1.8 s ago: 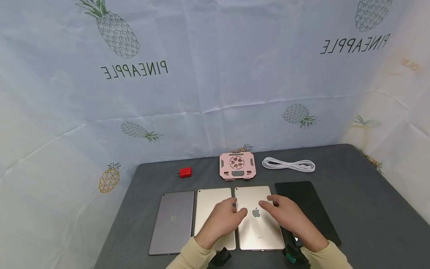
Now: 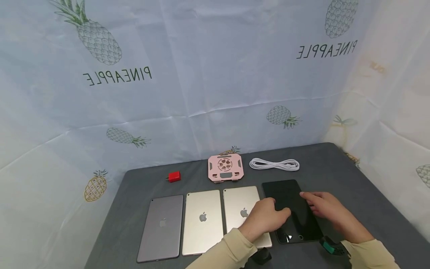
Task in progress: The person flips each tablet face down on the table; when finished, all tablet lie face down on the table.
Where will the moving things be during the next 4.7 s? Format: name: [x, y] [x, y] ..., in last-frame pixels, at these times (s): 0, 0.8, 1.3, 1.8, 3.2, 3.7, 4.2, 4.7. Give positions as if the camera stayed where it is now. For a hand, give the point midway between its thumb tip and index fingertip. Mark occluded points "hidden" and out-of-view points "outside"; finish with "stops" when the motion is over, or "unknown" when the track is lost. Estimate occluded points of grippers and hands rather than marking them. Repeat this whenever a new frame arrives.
dark gray tablet with black screen: [292, 210] [284, 204] [271, 204] [264, 206] [289, 211] stops
left hand: [285, 209] [283, 197] [276, 195] [268, 195] [274, 207] [275, 206] [273, 206] [282, 214]
right hand: [308, 197] [296, 184] [277, 189] [270, 196] [303, 195] [304, 196] [304, 197] [301, 199]

